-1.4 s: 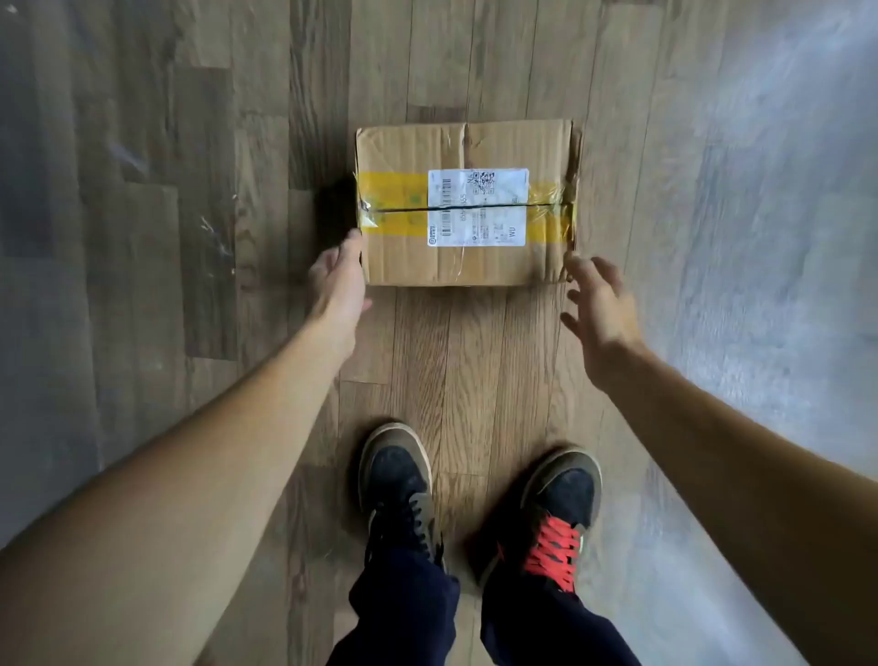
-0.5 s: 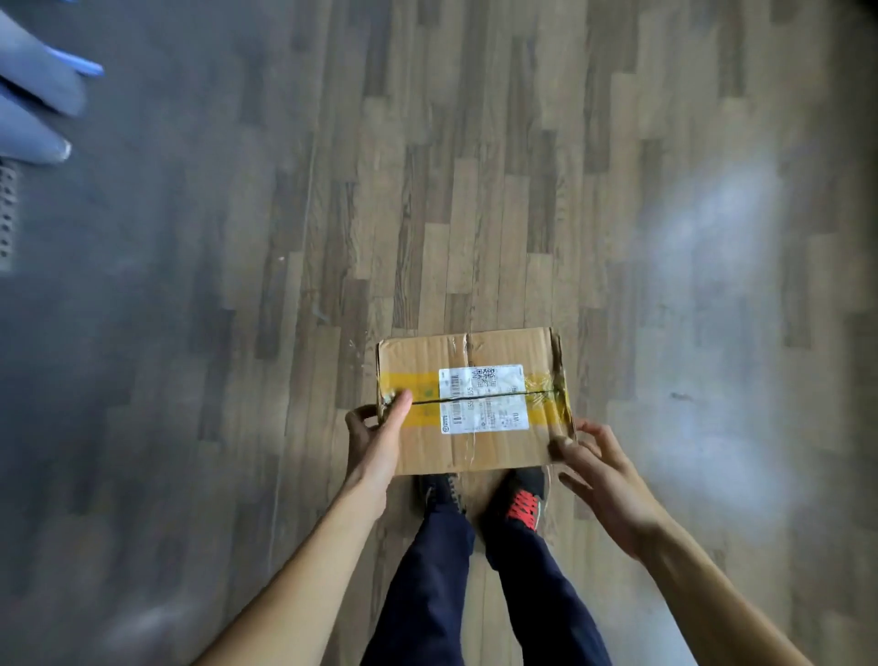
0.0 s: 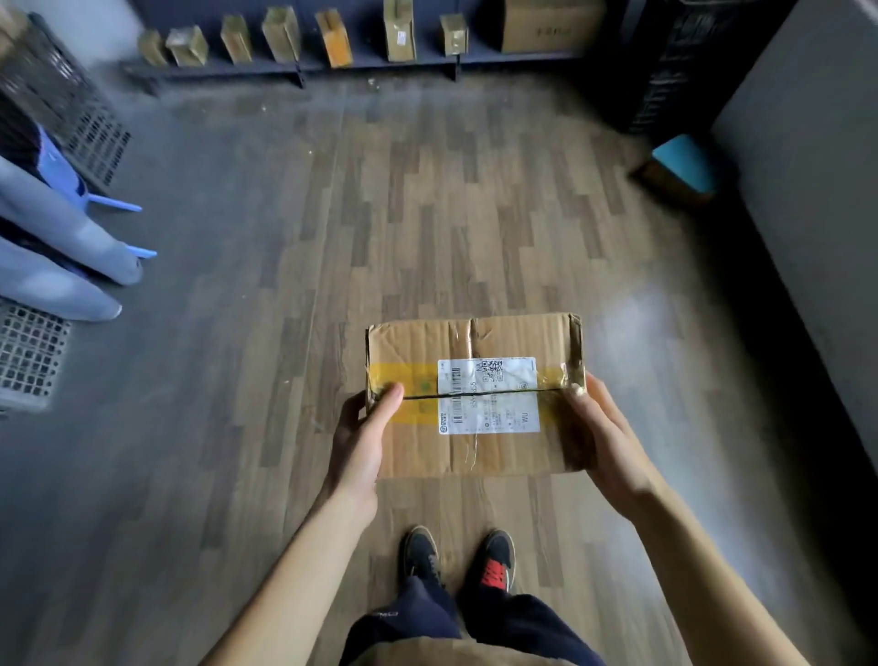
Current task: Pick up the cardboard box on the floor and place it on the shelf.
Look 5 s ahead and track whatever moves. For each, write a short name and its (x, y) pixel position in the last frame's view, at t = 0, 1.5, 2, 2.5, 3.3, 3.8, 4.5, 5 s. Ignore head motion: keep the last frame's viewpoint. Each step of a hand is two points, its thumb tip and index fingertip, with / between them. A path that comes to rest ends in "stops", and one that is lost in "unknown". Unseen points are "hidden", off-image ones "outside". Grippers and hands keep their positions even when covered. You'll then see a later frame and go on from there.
cardboard box with yellow tape: (476, 395) (567, 192) (603, 79) outside outside outside outside outside
left hand: (406, 381)/(397, 380) (506, 165)/(494, 196) unknown
right hand: (570, 388)/(554, 365) (650, 166)/(628, 188) unknown

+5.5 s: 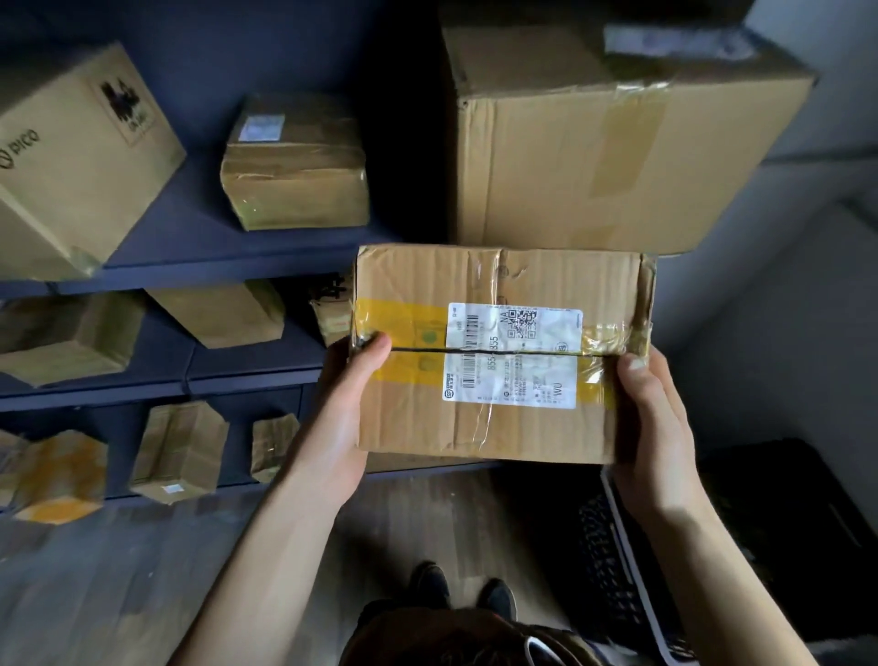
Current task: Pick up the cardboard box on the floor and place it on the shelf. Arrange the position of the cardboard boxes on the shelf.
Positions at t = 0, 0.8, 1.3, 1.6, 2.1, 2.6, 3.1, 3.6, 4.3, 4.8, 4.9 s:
cardboard box with yellow tape: (502, 353) outside outside outside outside outside outside outside stops
large cardboard box with brown tape and white label: (615, 144) (615, 144) (615, 144) (615, 144) (615, 144) (615, 144) (615, 144) (615, 144) (598, 156) (597, 192) (595, 198)
right hand: (626, 357)/(602, 332) outside outside outside outside outside outside outside (813, 100)/(777, 116) (841, 231)/(775, 237) (801, 263)/(779, 255)

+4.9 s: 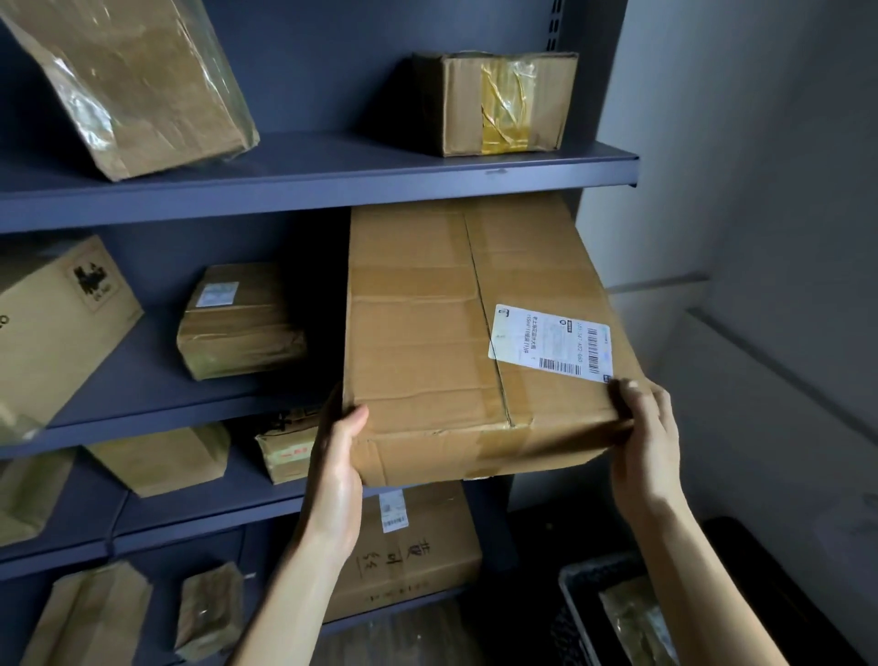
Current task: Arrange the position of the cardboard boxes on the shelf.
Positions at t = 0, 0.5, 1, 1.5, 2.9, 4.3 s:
large cardboard box with brown tape and white label: (483, 341) (476, 347) (469, 356) (485, 348) (472, 302) (502, 297)
crumpled cardboard box wrapped in clear tape: (137, 78) (137, 78) (137, 78) (137, 78) (137, 78) (137, 58)
left hand: (355, 405)/(362, 375) (430, 494)/(397, 455) (416, 526)/(420, 492) (415, 454)/(359, 424) (415, 291)/(394, 290) (9, 28)/outside
right hand: (625, 381)/(613, 374) (626, 452)/(612, 426) (633, 473)/(621, 442) (648, 415)/(642, 382) (550, 271)/(567, 259) (157, 45)/(195, 11)

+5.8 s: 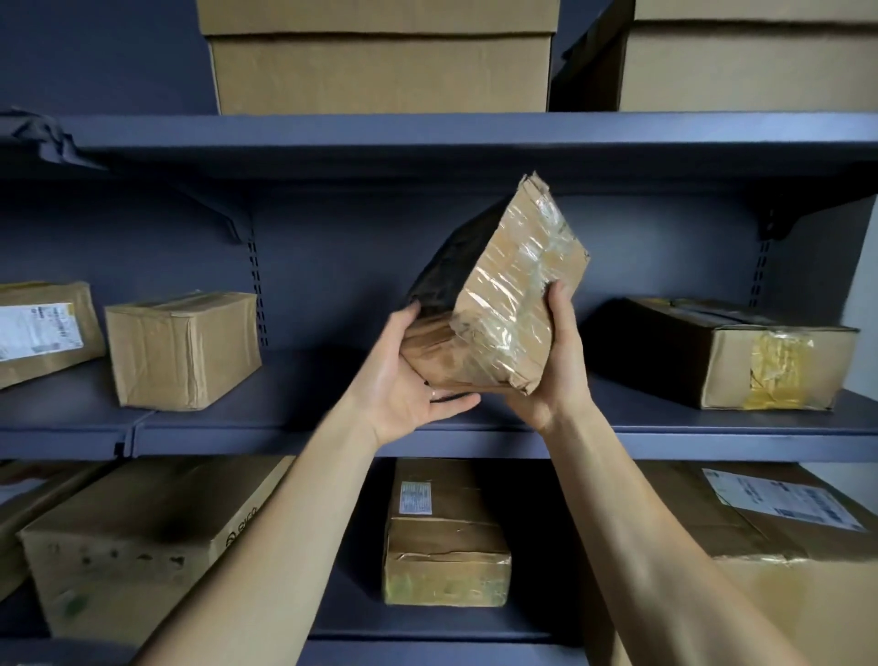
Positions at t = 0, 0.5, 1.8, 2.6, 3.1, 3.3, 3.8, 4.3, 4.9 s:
crumpled cardboard box wrapped in clear tape: (497, 293) (466, 284) (484, 288) (450, 306) (449, 354) (444, 355) (437, 356) (438, 378) (438, 378)
small flat cardboard box with greenish tape and labels: (446, 536) (446, 536) (446, 536) (446, 536) (446, 536) (446, 536) (446, 536) (446, 536) (434, 586)
left hand: (423, 302)/(459, 328) (449, 333)/(421, 311) (433, 321)/(420, 313) (414, 307)/(406, 326) (425, 326)/(407, 376) (418, 340)/(386, 393) (390, 359)/(376, 381) (390, 555)/(374, 525) (372, 638)/outside
right hand: (553, 285)/(496, 285) (488, 305)/(481, 293) (515, 322)/(509, 305) (501, 316)/(493, 322) (478, 328)/(476, 360) (472, 333)/(473, 355) (486, 343)/(511, 335) (460, 551)/(485, 519) (473, 627)/(498, 608)

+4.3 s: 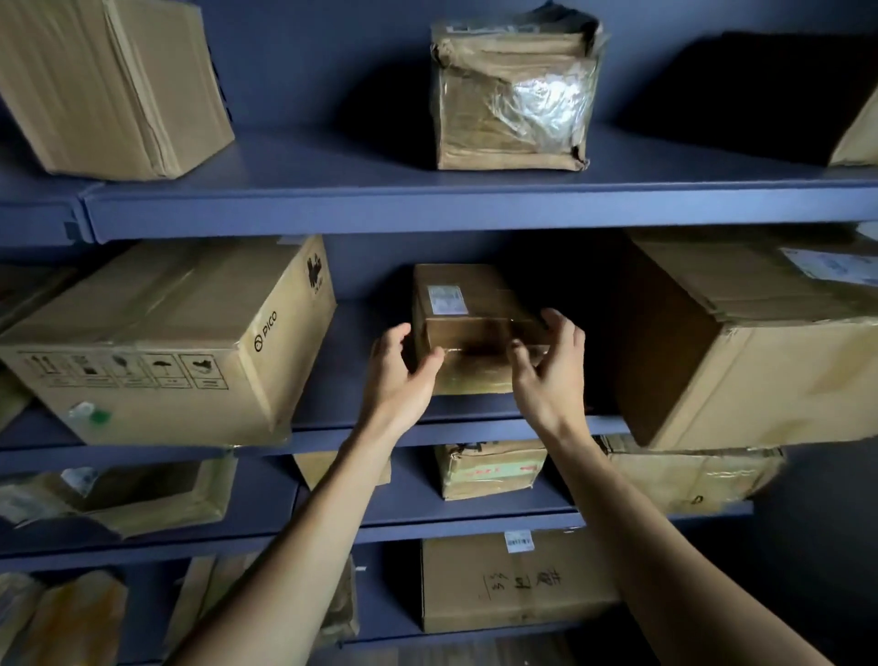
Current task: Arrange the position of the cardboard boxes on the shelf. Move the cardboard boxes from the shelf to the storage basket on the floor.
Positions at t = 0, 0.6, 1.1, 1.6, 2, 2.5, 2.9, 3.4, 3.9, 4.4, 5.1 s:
small flat cardboard box with greenish tape and labels: (473, 330) (482, 375) (476, 444) (472, 353) (440, 406) (454, 407) (458, 419) (459, 429) (524, 512) outside outside
left hand: (437, 350)/(412, 325) (432, 420)/(411, 447) (454, 513)/(446, 494) (485, 471)/(376, 400) (388, 484)/(369, 409) (384, 419)/(365, 419) (402, 452)/(378, 435) (401, 471)/(380, 440) (458, 540)/(448, 558) outside outside
right hand: (514, 341)/(537, 311) (532, 405)/(553, 389) (542, 500)/(559, 487) (483, 442)/(543, 355) (554, 377)/(542, 380) (543, 443)/(530, 410) (547, 455)/(533, 430) (509, 488)/(533, 439) (597, 574)/(627, 511) outside outside

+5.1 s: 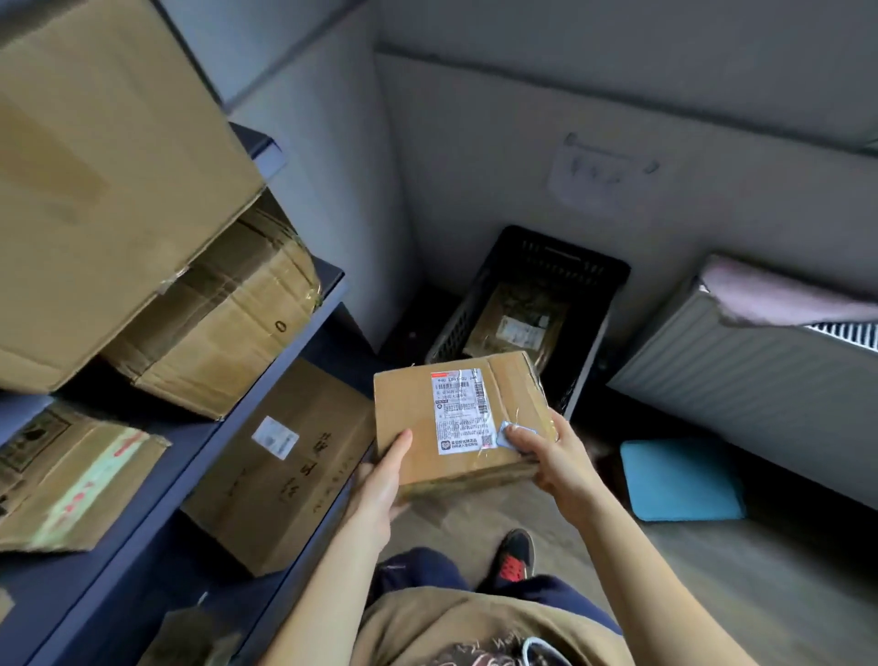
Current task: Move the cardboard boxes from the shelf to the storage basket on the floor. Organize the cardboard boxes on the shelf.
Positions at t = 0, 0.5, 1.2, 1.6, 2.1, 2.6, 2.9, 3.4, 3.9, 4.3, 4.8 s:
small flat cardboard box with greenish tape and labels: (464, 422) (500, 379) (526, 327) (525, 326) (536, 288) (537, 288) (537, 288) (537, 288) (537, 288) hidden hidden
left hand: (414, 432)/(396, 449) (460, 362)/(443, 381) (491, 329)/(481, 330) (487, 335)/(481, 339) (502, 293)/(500, 295) (506, 301)/(502, 305) (508, 347)/(510, 343) (461, 324)/(463, 324) (204, 387)/(209, 373) outside outside
right hand: (503, 436)/(515, 416) (537, 385)/(551, 396) (547, 345)/(564, 349) (541, 348)/(560, 342) (556, 312)/(572, 309) (551, 311)/(566, 327) (521, 348)/(527, 354) (493, 320)/(490, 322) (223, 368)/(207, 362) outside outside

